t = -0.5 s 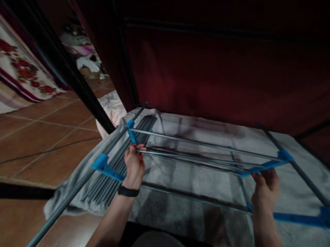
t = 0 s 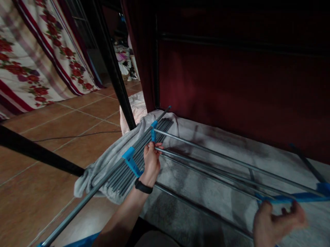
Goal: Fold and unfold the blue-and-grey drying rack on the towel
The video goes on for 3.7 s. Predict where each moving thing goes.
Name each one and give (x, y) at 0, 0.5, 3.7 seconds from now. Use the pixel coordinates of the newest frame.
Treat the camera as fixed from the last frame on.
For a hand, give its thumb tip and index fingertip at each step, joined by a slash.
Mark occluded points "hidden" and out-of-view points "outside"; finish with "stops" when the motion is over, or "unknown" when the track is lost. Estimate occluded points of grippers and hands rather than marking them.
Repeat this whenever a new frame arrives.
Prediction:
blue-and-grey drying rack: (206, 172) (206, 168) (198, 163)
left hand: (153, 140)/(154, 143) (152, 142)/(152, 140) (149, 130)/(155, 135)

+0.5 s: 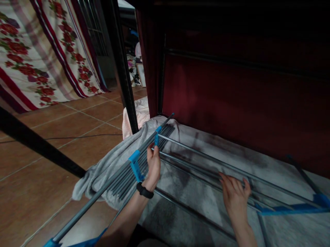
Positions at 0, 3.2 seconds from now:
blue-and-grey drying rack: (206, 175) (199, 170)
left hand: (155, 146)/(155, 145) (152, 135)/(158, 140)
right hand: (222, 184)/(219, 174) (161, 145)/(161, 144)

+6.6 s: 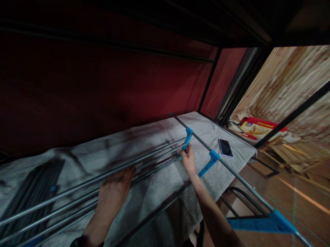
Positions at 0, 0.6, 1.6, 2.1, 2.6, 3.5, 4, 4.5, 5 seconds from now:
left hand: (133, 175)/(134, 168) (129, 176)/(132, 169) (128, 176)/(132, 168) (147, 181)/(149, 171) (146, 174)/(151, 168) (146, 174)/(150, 167) (144, 183)/(147, 176) (144, 182)/(148, 176) (144, 185)/(151, 178)

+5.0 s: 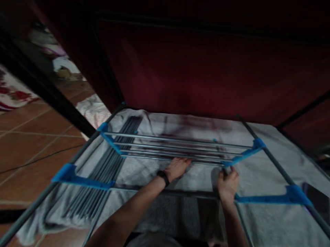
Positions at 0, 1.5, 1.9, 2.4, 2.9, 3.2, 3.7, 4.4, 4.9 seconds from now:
left hand: (186, 164)/(192, 162) (124, 160)/(125, 150) (125, 162)/(126, 151) (125, 161)/(126, 151) (124, 160)/(127, 150) (124, 160)/(127, 151) (124, 160)/(126, 151) (125, 159)/(125, 151) (133, 165)/(129, 156)
right hand: (219, 171)/(225, 165) (177, 165)/(171, 160) (139, 163)/(132, 159) (133, 160)/(126, 154) (131, 159)/(127, 155) (131, 159)/(127, 155) (131, 160)/(127, 156) (128, 161)/(125, 155) (203, 170)/(201, 166)

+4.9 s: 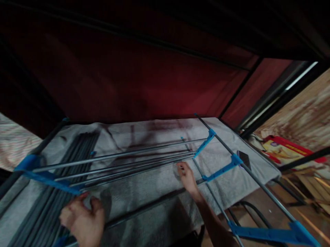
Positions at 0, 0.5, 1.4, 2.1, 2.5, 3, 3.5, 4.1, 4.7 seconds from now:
left hand: (97, 198)/(88, 188) (137, 165)/(145, 158) (140, 160)/(142, 154) stops
right hand: (179, 169)/(176, 166) (195, 156)/(196, 148) (199, 149)/(203, 142) (198, 151)/(201, 142) (198, 150)/(201, 141) (199, 150)/(201, 141) (199, 149)/(201, 141) (199, 146)/(199, 141) (199, 145)/(198, 141)

